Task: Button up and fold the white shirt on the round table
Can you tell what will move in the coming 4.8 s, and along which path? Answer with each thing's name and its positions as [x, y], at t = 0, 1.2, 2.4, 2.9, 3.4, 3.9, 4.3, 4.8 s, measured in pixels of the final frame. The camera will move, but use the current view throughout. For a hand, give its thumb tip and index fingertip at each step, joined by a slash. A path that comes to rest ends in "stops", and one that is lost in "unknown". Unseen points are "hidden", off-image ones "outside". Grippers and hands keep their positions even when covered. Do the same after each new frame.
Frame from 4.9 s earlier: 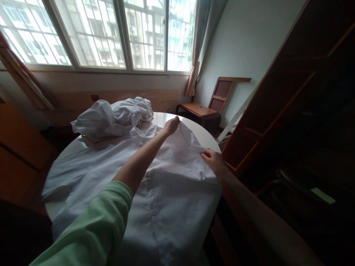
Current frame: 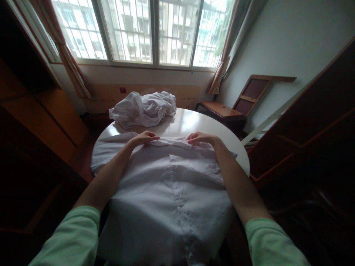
left hand: [160, 140]/[152, 142] [156, 130]/[157, 132] [154, 127]/[154, 130] [153, 126]/[153, 130] [153, 125]/[154, 127] [159, 137]/[154, 134] [154, 134]/[151, 132] [150, 130]/[150, 128]
right hand: [189, 142]/[191, 143] [186, 130]/[189, 133] [185, 141]/[189, 142] [184, 136]/[188, 139] [184, 130]/[185, 131] [182, 134]/[184, 132] [187, 130]/[188, 126] [188, 129]/[186, 127]

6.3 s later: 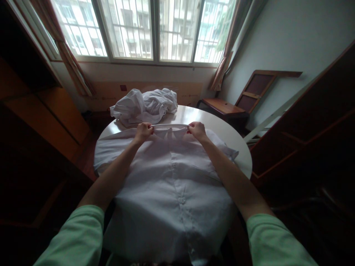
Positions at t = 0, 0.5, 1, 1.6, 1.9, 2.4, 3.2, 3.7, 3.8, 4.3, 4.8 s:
left hand: [152, 128]/[154, 131] [152, 126]/[156, 128] [152, 124]/[155, 118] [153, 126]/[156, 128] [155, 132]/[156, 131] [153, 125]/[154, 125] [153, 126]/[153, 127] [151, 121]/[150, 127] [151, 121]/[149, 127] [152, 123]/[151, 125] [156, 123]/[154, 125]
right hand: [188, 128]/[186, 128] [189, 124]/[185, 127] [189, 125]/[184, 121] [190, 124]/[186, 126] [186, 127]/[185, 129] [185, 126]/[185, 125] [184, 128]/[184, 126] [186, 122]/[188, 125] [186, 121]/[188, 125] stops

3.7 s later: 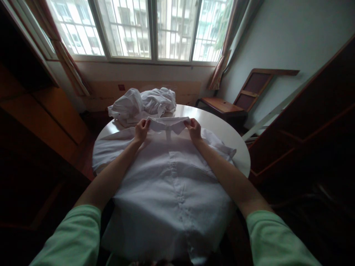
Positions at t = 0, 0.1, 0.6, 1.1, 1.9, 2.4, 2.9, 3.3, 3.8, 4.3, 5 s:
white collared button-up shirt: [175, 181] [175, 181] [175, 181] [175, 181] [175, 181] [174, 181] [176, 181] [175, 181] [175, 181] [175, 182] [178, 198]
left hand: [150, 120]/[148, 126] [150, 120]/[147, 127] [151, 122]/[150, 124] [154, 122]/[152, 124] [153, 124]/[150, 125] [148, 123]/[149, 125] [147, 124]/[148, 126] [147, 122]/[146, 124] [147, 122]/[146, 124] [147, 122]/[146, 124] [123, 79]/[118, 82]
right hand: [184, 121]/[186, 124] [185, 120]/[187, 123] [186, 121]/[188, 125] [187, 120]/[189, 125] [187, 120]/[188, 124] [188, 122]/[189, 123] [187, 121]/[187, 122] [187, 124]/[188, 123] [187, 119]/[188, 121] [187, 120]/[189, 122] [239, 77]/[243, 80]

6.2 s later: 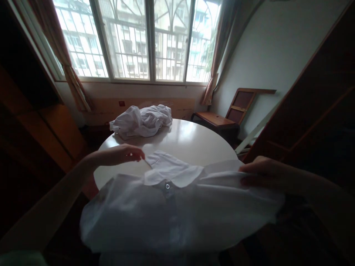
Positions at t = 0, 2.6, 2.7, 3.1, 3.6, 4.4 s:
white collared button-up shirt: [175, 222] [181, 208] [180, 209] [177, 212] stops
left hand: [143, 158]/[144, 161] [183, 150]/[172, 147] [177, 153]/[169, 151] [198, 157]/[196, 150] [158, 175]/[157, 180] [176, 155]/[170, 161]
right hand: [243, 183]/[261, 189] [266, 132]/[274, 136] unknown

